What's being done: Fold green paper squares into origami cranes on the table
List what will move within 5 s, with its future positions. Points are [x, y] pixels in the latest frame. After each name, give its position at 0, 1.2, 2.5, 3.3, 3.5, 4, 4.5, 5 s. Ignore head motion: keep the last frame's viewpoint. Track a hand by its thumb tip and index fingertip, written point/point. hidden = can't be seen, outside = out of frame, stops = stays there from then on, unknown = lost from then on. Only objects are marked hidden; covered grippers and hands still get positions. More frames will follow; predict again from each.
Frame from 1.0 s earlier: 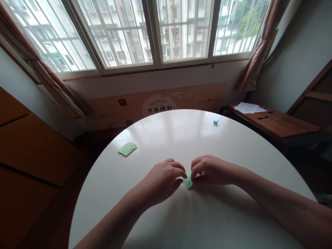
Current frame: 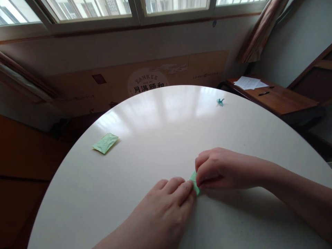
left hand: [189, 213]/[200, 198] [196, 220]/[201, 203] [196, 200]/[197, 192] [192, 214]/[201, 212] [191, 214]/[200, 212] [192, 213]/[200, 214] [190, 214]/[204, 206] [191, 214]/[205, 205]
right hand: [204, 186]/[201, 191] [208, 184]/[205, 190] [209, 187]/[205, 187] [203, 185]/[201, 189] [202, 183]/[202, 187] [201, 182]/[204, 187] stops

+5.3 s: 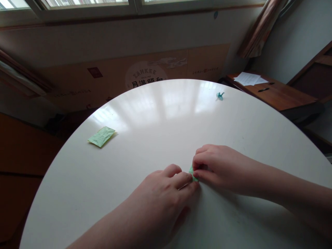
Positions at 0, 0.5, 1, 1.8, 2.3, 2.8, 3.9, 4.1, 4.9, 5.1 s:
left hand: [188, 206]/[202, 197] [188, 204]/[203, 198] [186, 204]/[202, 199] [186, 202]/[202, 192] [186, 201]/[200, 195] [186, 209]/[195, 207] [189, 220]/[202, 189] [190, 222]/[203, 191] [193, 228]/[203, 201] [187, 206]/[198, 207]
right hand: [198, 172]/[200, 179] [198, 172]/[200, 178] [198, 172]/[201, 178] [197, 170]/[200, 177] [196, 168]/[200, 175] [197, 172]/[205, 171] [199, 168]/[209, 167] [198, 165]/[204, 164] [197, 170]/[203, 166] [197, 169]/[199, 167]

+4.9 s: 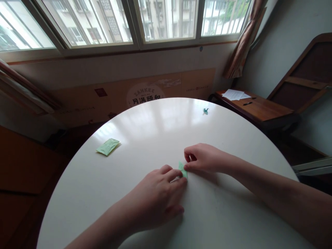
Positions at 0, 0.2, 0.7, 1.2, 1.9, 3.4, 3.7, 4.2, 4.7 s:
partly folded green origami paper: [183, 169] [183, 172] [181, 175] [182, 176] [181, 173] [181, 170] stops
left hand: [181, 209]/[189, 189] [176, 192]/[184, 193] [175, 182]/[184, 180] [179, 178]/[181, 180] [179, 189]/[181, 189] [180, 189]/[182, 185] [179, 191]/[185, 180] [179, 188]/[183, 185] [178, 191]/[184, 184]
right hand: [185, 168]/[190, 166] [184, 167]/[187, 166] [184, 168]/[182, 171] [187, 180]/[187, 179] [187, 173]/[188, 176] [186, 168]/[184, 171] stops

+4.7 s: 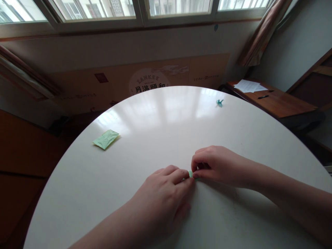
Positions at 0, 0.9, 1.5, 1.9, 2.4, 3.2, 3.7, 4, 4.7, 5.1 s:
partly folded green origami paper: [191, 174] [192, 177] [193, 181] [189, 180] [191, 184] [188, 147] [183, 150] [181, 151] [183, 151] [185, 151]
left hand: [188, 203]/[196, 194] [194, 212]/[198, 194] [192, 202]/[192, 205] [179, 174]/[183, 172] [151, 141]/[151, 135] [180, 142]/[182, 147] [186, 153]/[184, 157] [182, 156]/[179, 163] [181, 156]/[184, 148] [182, 158]/[189, 159]
right hand: [197, 172]/[195, 176] [201, 175]/[197, 178] [204, 179]/[200, 186] [196, 181]/[187, 178] [202, 188]/[194, 185] [187, 151]/[194, 144] [187, 144]/[185, 144] [181, 155]/[181, 158] [182, 158]/[180, 160] [183, 158]/[181, 160]

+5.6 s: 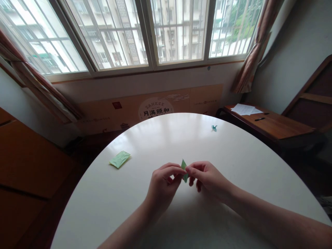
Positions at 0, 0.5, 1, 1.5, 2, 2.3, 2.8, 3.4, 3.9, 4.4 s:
left hand: [183, 174]/[187, 175] [185, 169]/[185, 173] [185, 170]/[184, 174] [187, 172]/[187, 175] [187, 176]/[187, 178] [184, 176]/[183, 179] [188, 178]/[186, 180] [188, 176]/[186, 180] [186, 174]/[185, 178] [186, 170]/[184, 176]
right hand: [185, 169]/[182, 177] [185, 168]/[181, 173] [183, 170]/[181, 175] [184, 174]/[181, 175] [185, 175]/[184, 179] [185, 176]/[184, 179] [188, 177]/[190, 181] [189, 178]/[190, 179] [187, 176]/[188, 177] [184, 171]/[187, 173]

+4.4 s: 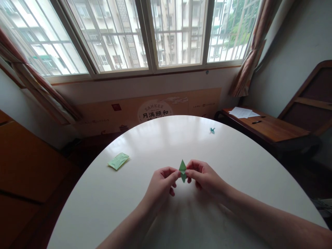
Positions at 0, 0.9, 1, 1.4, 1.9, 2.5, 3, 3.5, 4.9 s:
left hand: [184, 170]/[182, 177] [182, 176]/[186, 175] [180, 175]/[184, 172] [180, 173]/[183, 172] [177, 174]/[182, 172] [179, 174]/[184, 175] [177, 176]/[182, 178] stops
right hand: [183, 171]/[185, 174] [183, 168]/[184, 174] [182, 169]/[183, 175] [182, 168]/[182, 175] [182, 170]/[180, 174] [183, 168]/[178, 173] [183, 169]/[178, 175] [183, 169]/[178, 175] [184, 167]/[185, 177]

